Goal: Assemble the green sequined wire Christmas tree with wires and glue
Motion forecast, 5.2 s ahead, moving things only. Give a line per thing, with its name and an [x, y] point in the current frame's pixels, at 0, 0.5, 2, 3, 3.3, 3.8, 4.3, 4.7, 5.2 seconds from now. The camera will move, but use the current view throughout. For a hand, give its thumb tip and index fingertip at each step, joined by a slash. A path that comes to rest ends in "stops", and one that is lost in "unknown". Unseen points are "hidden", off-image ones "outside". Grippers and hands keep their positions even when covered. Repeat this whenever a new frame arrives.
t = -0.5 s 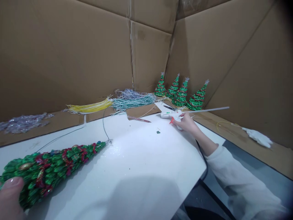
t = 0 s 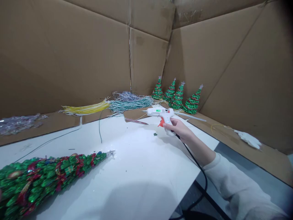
green sequined Christmas tree: hidden [58, 179] [53, 180] stops
white hot glue gun: [164, 116] [139, 131] [135, 162] [131, 172] [131, 172] [133, 173] [135, 172] stops
right hand: [161, 124]/[162, 124] [140, 146]/[133, 140] [139, 162]/[138, 164] [134, 163]/[135, 169] [134, 163]/[135, 169] [136, 164]/[136, 170] [139, 162]/[138, 168] [140, 163]/[137, 169] [140, 163]/[139, 168]

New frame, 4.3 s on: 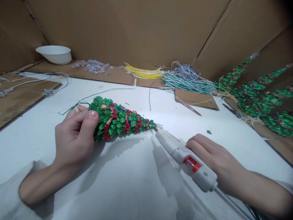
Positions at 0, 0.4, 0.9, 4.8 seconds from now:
white hot glue gun: [188, 161] [189, 163] [188, 159] [244, 129]
left hand: [94, 115]/[93, 131] [95, 115]/[93, 132] [94, 114]/[92, 132] [77, 101]/[84, 101]
right hand: [193, 153]/[188, 157] [194, 155]/[187, 157] [193, 154]/[188, 156] [150, 136]/[152, 132]

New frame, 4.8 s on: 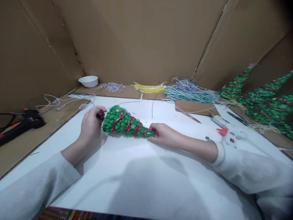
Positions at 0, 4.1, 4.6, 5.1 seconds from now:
right hand: [150, 138]/[152, 135] [145, 140]/[146, 142] stops

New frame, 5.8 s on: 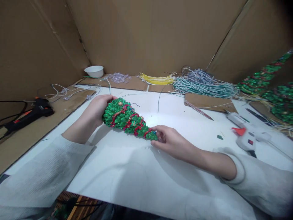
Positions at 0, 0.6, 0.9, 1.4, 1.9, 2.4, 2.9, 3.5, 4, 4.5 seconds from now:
long pink tweezers: [199, 111] [199, 111] [191, 109] [176, 105] [161, 114] [162, 116] [160, 119] [161, 125] stops
right hand: [153, 141]/[149, 132] [174, 121]/[179, 119] unknown

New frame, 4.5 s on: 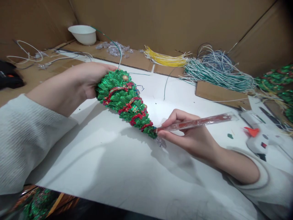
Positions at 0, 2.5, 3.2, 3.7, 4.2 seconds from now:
long pink tweezers: [195, 123] [200, 118] [195, 116] [195, 108] [237, 73]
right hand: [158, 136]/[166, 131] [163, 131]/[163, 131] [161, 131]/[163, 131] [167, 120]/[170, 122] [204, 84]/[206, 84]

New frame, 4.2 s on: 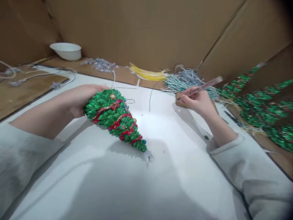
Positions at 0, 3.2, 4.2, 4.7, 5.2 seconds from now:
long pink tweezers: [201, 88] [179, 137] [179, 144] [183, 160] [182, 157]
left hand: [114, 99]/[118, 98] [116, 97]/[119, 99] [117, 93]/[118, 95] [115, 95]/[118, 96] unknown
right hand: [181, 96]/[183, 96] [153, 146]/[146, 148] [152, 149]/[145, 152] [154, 153]/[140, 153] [150, 150]/[140, 150]

